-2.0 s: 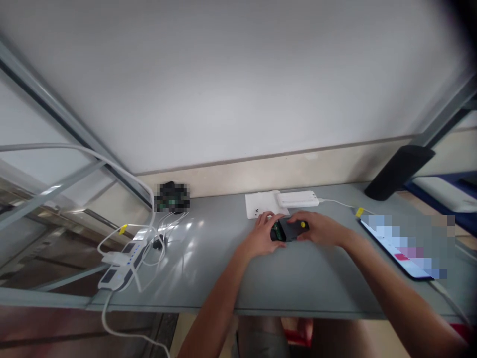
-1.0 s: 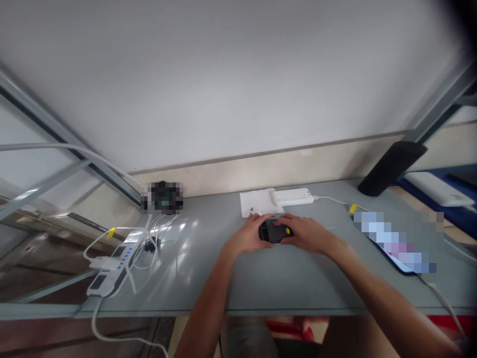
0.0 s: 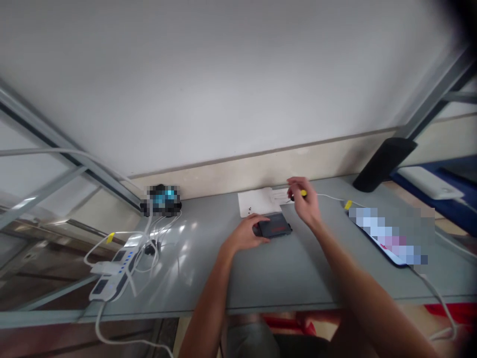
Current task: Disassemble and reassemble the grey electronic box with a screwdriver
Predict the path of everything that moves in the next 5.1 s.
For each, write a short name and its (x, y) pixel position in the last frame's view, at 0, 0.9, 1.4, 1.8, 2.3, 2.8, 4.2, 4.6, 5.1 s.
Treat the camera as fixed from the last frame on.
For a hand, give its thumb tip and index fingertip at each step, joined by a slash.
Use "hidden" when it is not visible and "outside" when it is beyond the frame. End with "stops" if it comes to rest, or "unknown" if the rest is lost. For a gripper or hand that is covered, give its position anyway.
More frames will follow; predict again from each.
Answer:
black and yellow screwdriver: (295, 194) (272, 204) (272, 203) (271, 205) (271, 205) (272, 203) (294, 199) (303, 200) (296, 199)
left hand: (270, 243)/(271, 222) (245, 211)/(248, 208) (248, 211)/(248, 206) (249, 210)/(251, 210) (249, 212)/(251, 211) (252, 214)/(253, 211) (273, 228)/(275, 215) stops
right hand: (293, 187)/(286, 184) (280, 193)/(273, 201) (283, 191)/(275, 200) (282, 192)/(274, 201) (282, 192)/(275, 201) (279, 196)/(276, 197) (294, 185)/(292, 188) (308, 183)/(308, 186) (295, 184)/(296, 191)

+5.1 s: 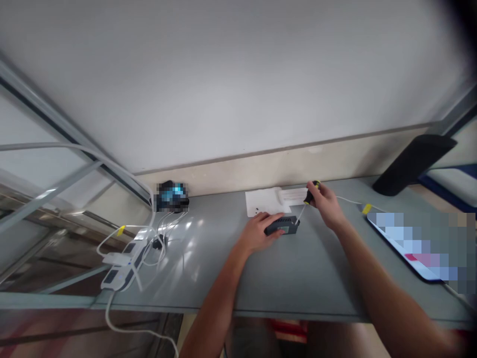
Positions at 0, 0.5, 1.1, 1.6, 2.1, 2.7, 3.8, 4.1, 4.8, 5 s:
black and yellow screwdriver: (308, 200) (280, 203) (280, 201) (280, 200) (297, 196) (292, 205) (295, 197) (303, 194) stops
left hand: (282, 230)/(283, 214) (252, 212)/(257, 211) (256, 212)/(258, 211) (257, 210)/(259, 212) (259, 210)/(265, 206) (267, 216)/(274, 218) (271, 224)/(271, 221) (277, 232)/(273, 230) (269, 217)/(268, 218) (270, 219)/(270, 220)
right hand: (308, 183)/(308, 190) (285, 196)/(283, 197) (287, 195)/(283, 196) (288, 194)/(285, 195) (306, 185)/(302, 190) (294, 194)/(295, 198) (296, 184)/(300, 188) (306, 181)/(310, 186) stops

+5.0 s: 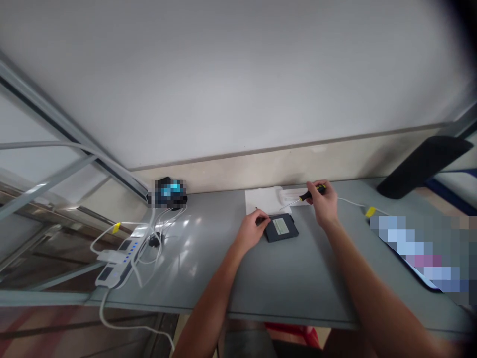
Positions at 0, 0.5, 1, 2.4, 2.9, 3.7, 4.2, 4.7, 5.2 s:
black and yellow screwdriver: (305, 197) (304, 197) (303, 199) (280, 201) (283, 200) (283, 199) (284, 198) (286, 195) (314, 191)
left hand: (270, 220)/(270, 220) (277, 243)/(277, 216) (270, 220)/(269, 230) (254, 213)/(255, 206) (257, 211)/(257, 210) (258, 210)/(259, 212) (261, 212)/(261, 213) (263, 213)/(264, 213) (271, 222)/(270, 208)
right hand: (307, 182)/(312, 187) (307, 183)/(312, 188) (306, 183)/(310, 189) (285, 194)/(286, 193) (290, 191)/(290, 191) (291, 192)/(291, 191) (291, 191)/(292, 187) (295, 187)/(293, 178) (328, 175)/(326, 167)

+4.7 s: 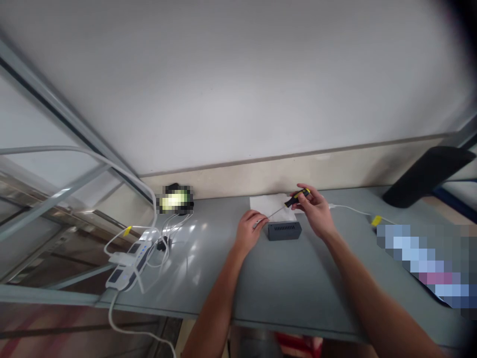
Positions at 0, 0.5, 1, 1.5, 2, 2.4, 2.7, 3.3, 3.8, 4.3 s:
black and yellow screwdriver: (291, 202) (319, 199) (319, 200) (319, 200) (319, 200) (319, 201) (318, 201) (316, 201) stops
left hand: (268, 220)/(269, 220) (276, 229)/(276, 215) (284, 233)/(284, 223) stops
right hand: (300, 195)/(297, 186) (331, 183)/(330, 176) (331, 185)/(327, 177) (330, 185)/(327, 178) (330, 185)/(328, 177) (329, 186)/(326, 178) (329, 186)/(326, 178) (324, 188)/(323, 179) (323, 189)/(312, 182) (321, 190)/(315, 186)

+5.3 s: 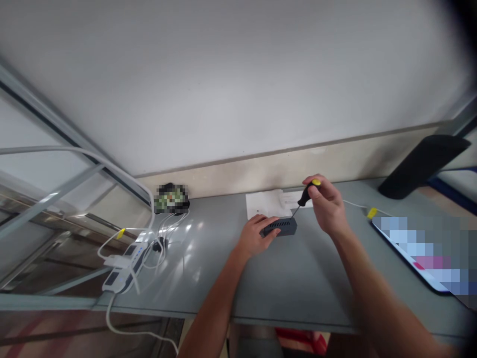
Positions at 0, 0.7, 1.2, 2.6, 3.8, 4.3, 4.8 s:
black and yellow screwdriver: (304, 199) (316, 194) (277, 199) (281, 197) (293, 200) stops
left hand: (279, 230)/(280, 219) (277, 228)/(279, 218) (250, 213)/(254, 210) (257, 211)/(261, 209) (267, 218)/(269, 222) stops
right hand: (310, 187)/(305, 185) (326, 175)/(321, 186) (284, 193)/(282, 193) (295, 187)/(287, 189) (305, 184)/(300, 191) (304, 185)/(298, 192) (300, 187)/(294, 193)

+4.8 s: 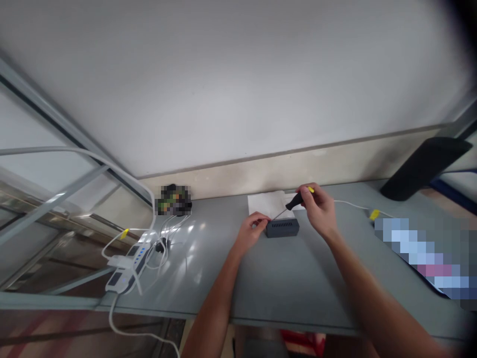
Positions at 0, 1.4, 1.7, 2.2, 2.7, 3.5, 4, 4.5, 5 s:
black and yellow screwdriver: (293, 203) (282, 202) (294, 203) (317, 197) (320, 197) (319, 198) (320, 199) (320, 198) (316, 204)
left hand: (268, 219)/(271, 223) (268, 220)/(271, 222) (268, 221)/(272, 223) (276, 234)/(274, 227) (279, 233)/(274, 226) (280, 233)/(272, 229) (277, 227)/(271, 222) (269, 222)/(269, 224) (278, 234)/(277, 224)
right hand: (302, 189)/(296, 194) (293, 190)/(285, 184) (304, 190)/(301, 191) (326, 188)/(321, 192) (329, 189)/(324, 192) (328, 189)/(323, 193) (329, 189)/(324, 193) (329, 190)/(324, 193) (332, 197)/(331, 203)

